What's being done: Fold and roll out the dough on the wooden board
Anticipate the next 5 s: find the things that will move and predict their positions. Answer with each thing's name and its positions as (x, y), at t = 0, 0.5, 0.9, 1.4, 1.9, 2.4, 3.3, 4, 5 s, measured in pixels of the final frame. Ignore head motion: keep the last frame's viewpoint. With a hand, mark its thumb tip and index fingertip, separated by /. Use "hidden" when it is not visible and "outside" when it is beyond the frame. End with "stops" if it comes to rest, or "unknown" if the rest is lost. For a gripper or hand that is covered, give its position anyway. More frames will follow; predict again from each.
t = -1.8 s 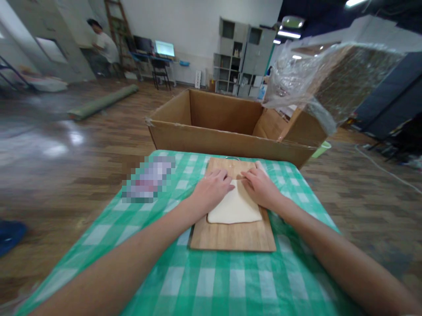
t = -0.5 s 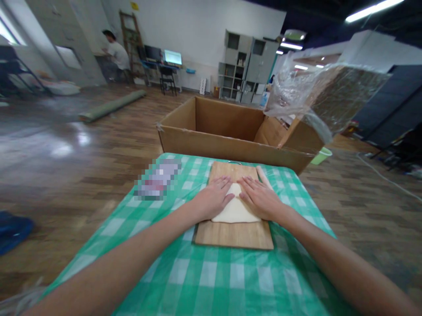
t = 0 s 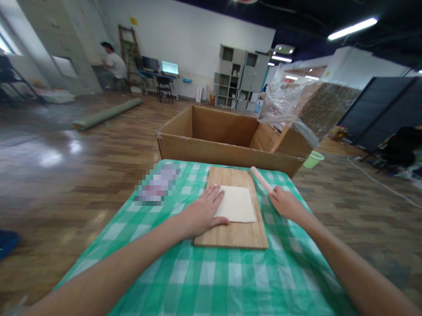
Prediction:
wooden rolling pin: (264, 183) (236, 188) (236, 186) (237, 188) (234, 182) (234, 181) (239, 185) (235, 180) (239, 173)
left hand: (230, 222)/(225, 193) (216, 176)/(216, 174) (222, 184)/(218, 180) (223, 186)/(220, 176) (224, 176)/(220, 175) (219, 176)/(219, 176) (224, 186)/(220, 175) (224, 174)/(223, 171) (216, 211)/(220, 212)
right hand: (270, 195)/(273, 198) (243, 198)/(241, 194) (242, 184)/(238, 183) (244, 187)/(243, 181) (241, 176)/(241, 174) (241, 179)/(238, 177) (243, 187)/(243, 180) (240, 174)/(240, 173) (244, 188)/(245, 185)

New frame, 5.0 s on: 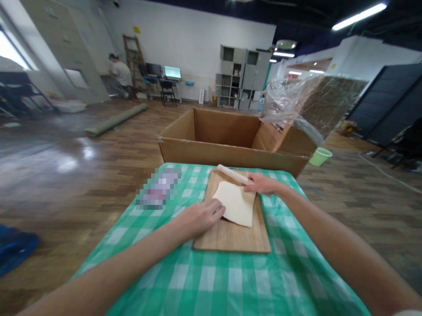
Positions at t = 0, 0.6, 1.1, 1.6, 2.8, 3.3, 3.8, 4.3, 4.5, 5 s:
pale dough sheet: (235, 203) (239, 213) (239, 213) (239, 213) (239, 213) (239, 213) (241, 209) (238, 213) stops
wooden rolling pin: (236, 176) (243, 194) (235, 194) (234, 187) (234, 185) (233, 184) (233, 175) (248, 203) (242, 205) (239, 197)
left hand: (216, 214)/(220, 215) (212, 192)/(216, 194) (228, 187)/(223, 184) (224, 179)/(221, 174) unknown
right hand: (245, 190)/(247, 186) (254, 205)/(260, 205) (242, 187)/(246, 188) (238, 180)/(237, 176) (234, 175)/(230, 172) (237, 182)/(244, 183) (239, 192)/(247, 188) (260, 225)/(268, 227) (257, 228)/(266, 229) (246, 207)/(259, 212)

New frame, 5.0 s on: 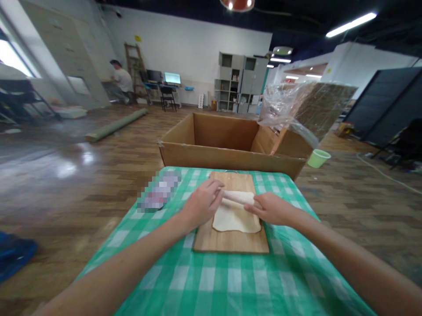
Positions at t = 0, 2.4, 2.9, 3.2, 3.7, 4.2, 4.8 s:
wooden rolling pin: (237, 199) (234, 191) (236, 204) (235, 194) (230, 188) (232, 190) (232, 197)
left hand: (221, 192)/(224, 189) (230, 178)/(224, 170) (232, 202)/(226, 187) (230, 189)/(225, 182) (226, 181)/(226, 176) (228, 182)/(228, 175) (228, 194)/(224, 192)
right hand: (244, 209)/(257, 213) (237, 183)/(235, 179) (238, 211)/(242, 191) (238, 196)/(240, 185) (235, 183)/(237, 181) (237, 194)/(239, 184) (238, 196)/(234, 189)

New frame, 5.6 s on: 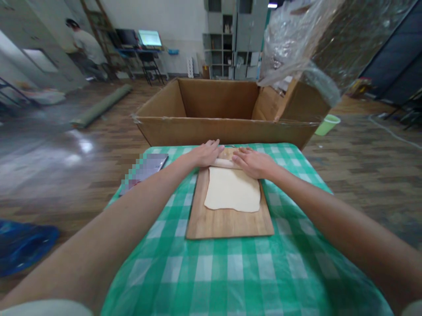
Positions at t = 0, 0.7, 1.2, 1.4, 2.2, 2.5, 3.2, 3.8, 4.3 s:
wooden rolling pin: (227, 164) (231, 175) (229, 166) (229, 167) (230, 163) (232, 171) (230, 169) (233, 175) (232, 186)
left hand: (221, 150)/(222, 146) (223, 172)/(218, 163) (221, 161)/(220, 159) (222, 165)/(221, 162) (226, 154)/(223, 150) (226, 166)/(222, 160) (225, 163)/(223, 159) (229, 176)/(220, 161) (231, 210)/(221, 181)
right hand: (233, 159)/(233, 156) (239, 170)/(237, 160) (232, 151)/(232, 149) (234, 155)/(234, 152) (236, 154)/(237, 151) (241, 169)/(243, 156) (236, 164)/(240, 161) (236, 182)/(246, 158) (245, 198)/(246, 177)

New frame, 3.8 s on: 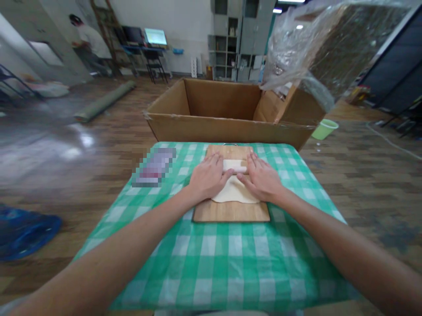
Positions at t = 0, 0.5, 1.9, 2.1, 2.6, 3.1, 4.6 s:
wooden rolling pin: (235, 170) (234, 179) (234, 174) (236, 183) (240, 192) (235, 175) (231, 195)
left hand: (232, 170)/(223, 157) (233, 199)/(225, 174) (232, 162)/(227, 156) (232, 177)/(226, 165) (233, 196)/(227, 177) unknown
right hand: (238, 176)/(248, 156) (246, 189)/(246, 172) (237, 164)/(236, 160) (242, 178)/(245, 164) (247, 210)/(250, 183) (243, 168)/(238, 164) (241, 186)/(238, 175)

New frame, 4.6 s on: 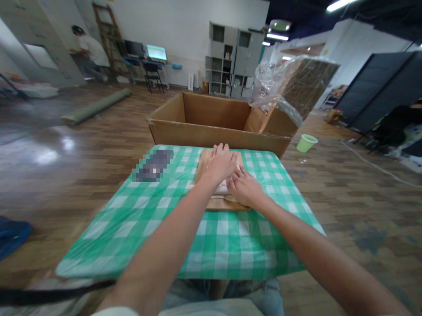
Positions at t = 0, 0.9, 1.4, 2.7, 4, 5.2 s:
pale dough sheet: (223, 185) (223, 185) (225, 181) (222, 173) stops
wooden rolling pin: (221, 190) (227, 198) (247, 160) (222, 180) (224, 181) (221, 171)
left hand: (234, 156)/(229, 150) (226, 188)/(226, 184) (222, 170)/(215, 168) (214, 172)/(217, 166) (221, 176)/(217, 167) (218, 160)/(218, 159)
right hand: (229, 182)/(227, 174) (228, 202)/(231, 184) (248, 177)/(249, 177) (223, 182)/(232, 182) (226, 178)/(228, 167) (224, 160)/(225, 155)

